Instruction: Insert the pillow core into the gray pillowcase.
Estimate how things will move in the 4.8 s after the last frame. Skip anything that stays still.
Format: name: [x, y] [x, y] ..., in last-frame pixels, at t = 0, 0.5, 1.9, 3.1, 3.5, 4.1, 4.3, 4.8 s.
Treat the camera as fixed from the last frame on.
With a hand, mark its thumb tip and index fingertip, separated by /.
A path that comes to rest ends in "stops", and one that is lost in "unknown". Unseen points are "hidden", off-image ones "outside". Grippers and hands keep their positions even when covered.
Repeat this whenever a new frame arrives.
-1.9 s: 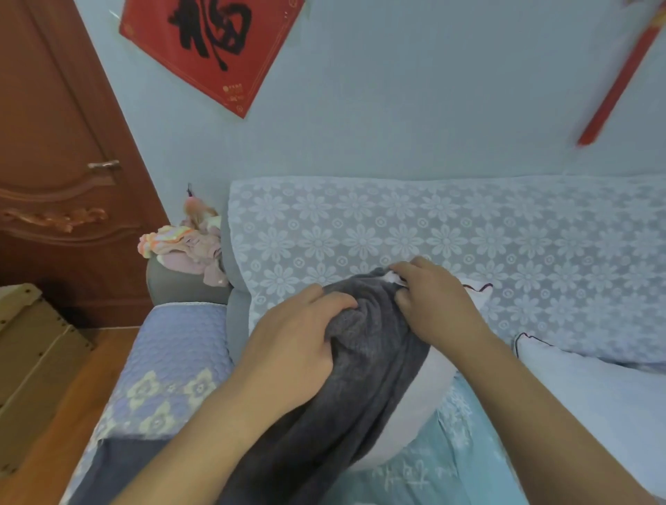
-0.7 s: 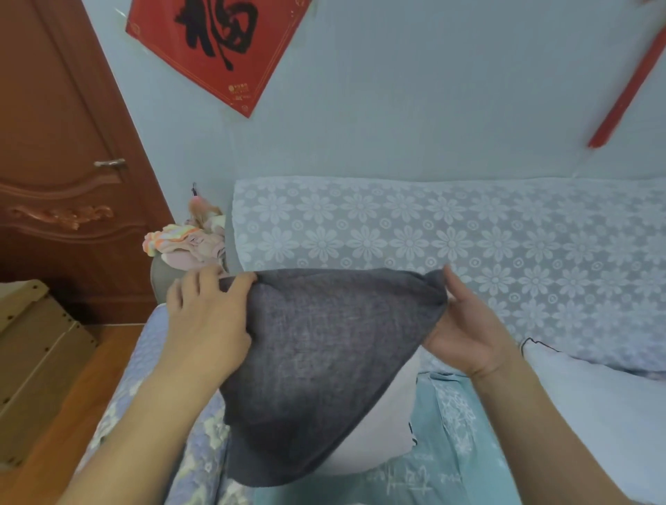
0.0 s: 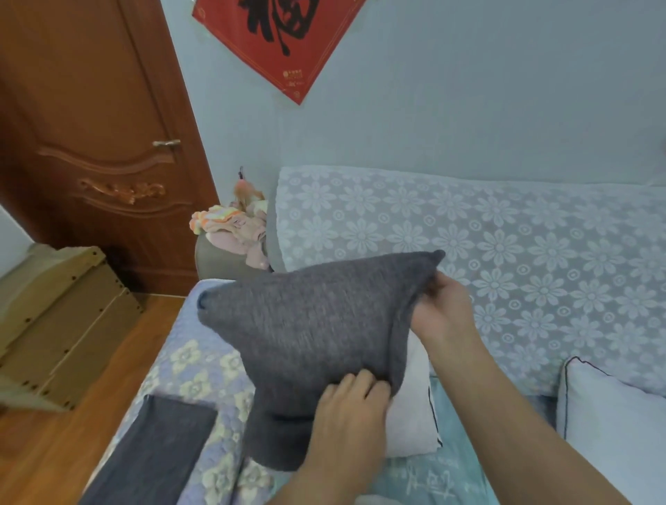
gray pillowcase: [323, 338] [324, 352] [329, 428] [390, 454] [405, 455] [350, 436] [357, 423] [356, 409]
white pillow core with dark red piping: [401, 401] [365, 415] [443, 463] [510, 479] [511, 485] [451, 474] [458, 482] [452, 479]
left hand: [382, 404]/[379, 404] [333, 319]/[325, 270] [282, 482]/[303, 471] [367, 393]/[352, 394] [377, 462]/[358, 458] [331, 447]/[328, 414] [320, 435]/[316, 399] [379, 422]/[367, 402]
right hand: [417, 269]/[409, 264] [381, 332]/[369, 341] outside/[356, 503] [496, 481]/[501, 501] [478, 407]/[492, 420] [391, 408]/[397, 398] [468, 415]/[472, 418] [475, 417]/[482, 425]

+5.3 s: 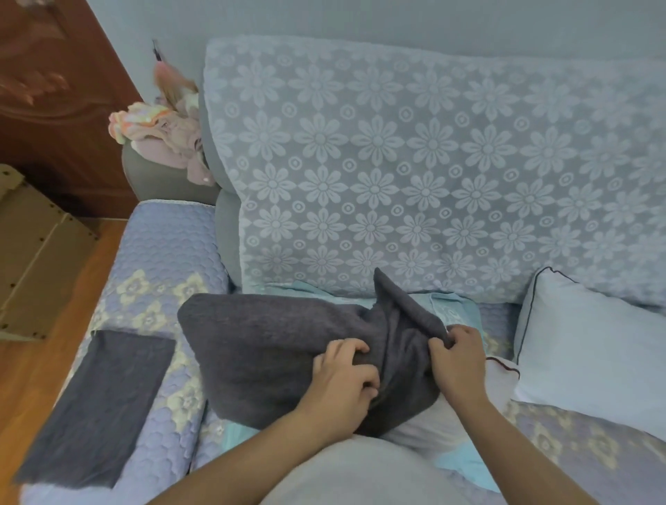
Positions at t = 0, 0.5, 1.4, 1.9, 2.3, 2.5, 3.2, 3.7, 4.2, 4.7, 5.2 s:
gray pillowcase: [312, 354] [311, 355] [308, 340] [314, 349] [294, 375] [277, 374] [267, 377] [287, 380] [288, 373] [273, 372] [266, 371]
white pillow core with dark red piping: [427, 411] [438, 418] [398, 409] [387, 420] [422, 393] [411, 388] [390, 418] [391, 446] [405, 442] [408, 413] [397, 398]
left hand: [373, 385]/[374, 385] [361, 409]/[362, 411] [337, 380]/[339, 385] [317, 345]/[320, 319] [279, 367]/[282, 318] [270, 368]/[264, 328] [245, 370]/[236, 355] [223, 361]/[224, 361] [253, 334]/[248, 340] [252, 340]/[248, 345] [257, 341]/[250, 351]
right hand: [436, 342]/[450, 353] [420, 326]/[425, 334] [442, 390]/[449, 400] [430, 397]/[432, 411] [393, 415]/[394, 421] [354, 424]/[356, 434] [389, 365]/[390, 368] [480, 363]/[479, 370] [408, 373]/[421, 390] [391, 356]/[395, 356] [343, 364]/[341, 358]

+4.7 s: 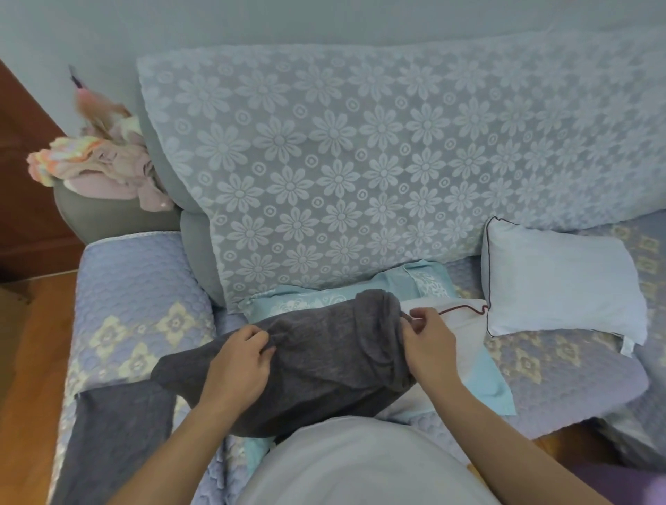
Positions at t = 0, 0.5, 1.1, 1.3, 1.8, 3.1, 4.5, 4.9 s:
gray pillowcase: [302, 364] [294, 366] [269, 355] [277, 354] [285, 364] [301, 343] [281, 367] [220, 349]
white pillow core with dark red piping: [432, 359] [419, 351] [404, 349] [412, 346] [405, 352] [399, 376] [404, 405] [349, 439]
left hand: [271, 342]/[268, 349] [276, 343]/[272, 353] [349, 317]/[332, 308] [331, 304]/[333, 320] [302, 333]/[315, 320] [288, 337]/[279, 328] [385, 359]/[374, 374] [273, 379]/[232, 360]
right hand: [403, 317]/[406, 317] [363, 337]/[359, 333] [331, 387]/[323, 380] [346, 370]/[336, 366] [350, 313]/[356, 323] [417, 303]/[398, 298] [397, 344]/[389, 356] [300, 350]/[288, 354]

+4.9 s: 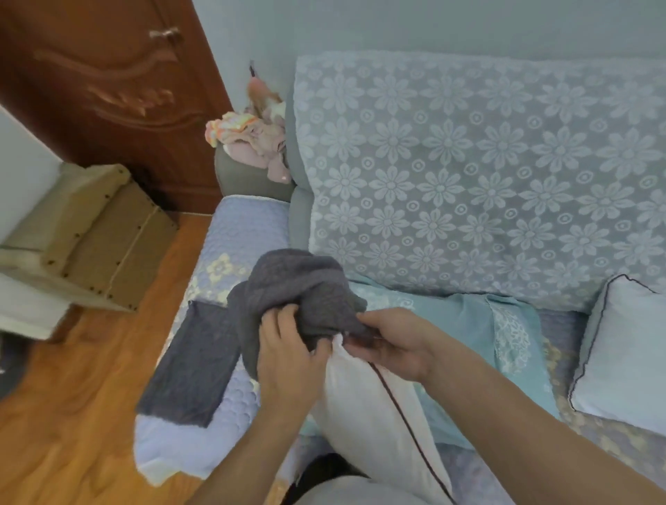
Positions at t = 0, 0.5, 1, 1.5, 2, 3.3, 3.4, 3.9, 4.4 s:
gray pillowcase: [291, 297] [232, 324] [219, 298] [216, 282] [216, 289] [219, 295] [212, 296] [205, 294] [217, 299]
white pillow core with dark red piping: [369, 411] [301, 438] [274, 406] [267, 379] [249, 390] [262, 370] [256, 372] [240, 379] [249, 375]
left hand: [323, 337]/[297, 310] [249, 386]/[259, 368] [234, 346]/[230, 351] [221, 307]/[211, 309] [196, 283]/[197, 282] [222, 304]/[226, 290] [207, 286]/[214, 285] [182, 291]/[197, 285] [204, 292]/[228, 288]
right hand: [352, 321]/[341, 321] [293, 368]/[276, 312] [278, 325]/[271, 307] [244, 300]/[220, 273] [246, 288]/[246, 282] [230, 273]/[229, 277] [220, 279]/[221, 285] [205, 294]/[206, 296] [235, 293]/[226, 282]

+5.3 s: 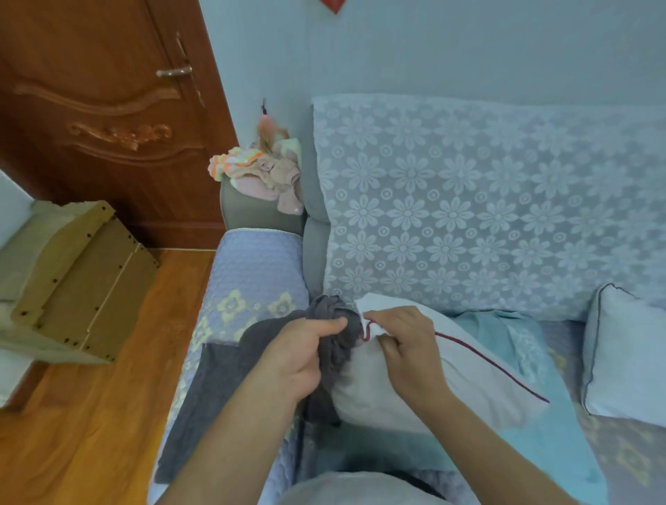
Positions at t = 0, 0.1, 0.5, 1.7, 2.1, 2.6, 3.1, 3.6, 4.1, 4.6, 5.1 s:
gray pillowcase: [307, 344] [311, 340] [311, 342] [332, 354] [350, 349] [347, 346] [357, 346] [358, 352] [360, 356] [389, 318] [394, 344]
white pillow core with dark red piping: [421, 370] [426, 366] [423, 364] [423, 391] [423, 403] [466, 380] [465, 382] [425, 391] [440, 386] [469, 356] [494, 342]
left hand: [351, 326]/[356, 323] [352, 330]/[352, 321] [310, 352]/[338, 323] [361, 363]/[371, 334] [389, 386]/[415, 345] [410, 385]/[404, 370] [427, 386]/[434, 351] [392, 348]/[396, 324] [399, 343]/[392, 339] [422, 277]/[404, 278] [443, 294]/[438, 296]
right hand: [385, 337]/[362, 316] [377, 326]/[360, 309] [349, 324]/[347, 324] [373, 358]/[351, 353] [431, 359]/[405, 356] [430, 371]/[441, 384] [443, 370]/[437, 363] [418, 337]/[388, 322] [434, 320]/[413, 321] [473, 292]/[483, 299] [441, 286]/[453, 281]

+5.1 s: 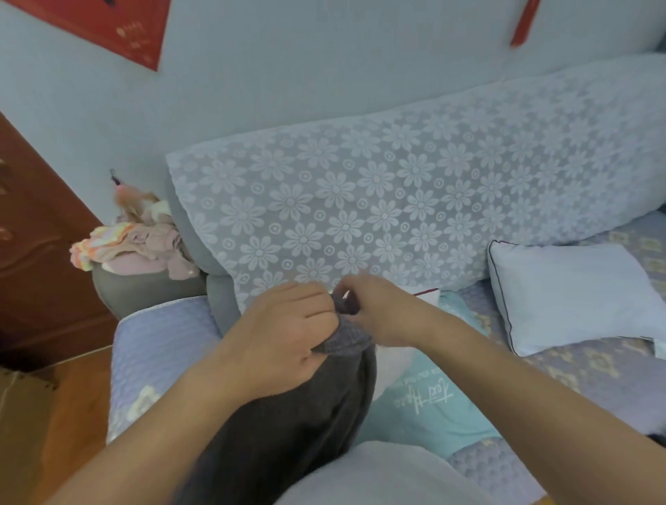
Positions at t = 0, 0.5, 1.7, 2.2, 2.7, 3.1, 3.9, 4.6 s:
gray pillowcase: [291, 406] [317, 397] [283, 417] [302, 419] [314, 380] [318, 327] [365, 299] [414, 362]
white pillow core with dark red piping: [387, 359] [409, 345] [363, 402] [379, 411] [399, 407] [413, 389] [361, 311] [428, 376]
left hand: [322, 331]/[314, 338] [310, 360]/[280, 382] [266, 365]/[256, 353] [277, 397]/[282, 375] [250, 328]/[255, 343] [226, 211]/[224, 215] [321, 264]/[301, 248] [435, 405]/[439, 370]
right hand: [327, 318]/[338, 307] [429, 283]/[420, 273] [342, 336]/[330, 342] [340, 349]/[329, 359] [426, 298]/[416, 303] [450, 245]/[433, 247] [455, 240]/[428, 217] [575, 335]/[592, 334]

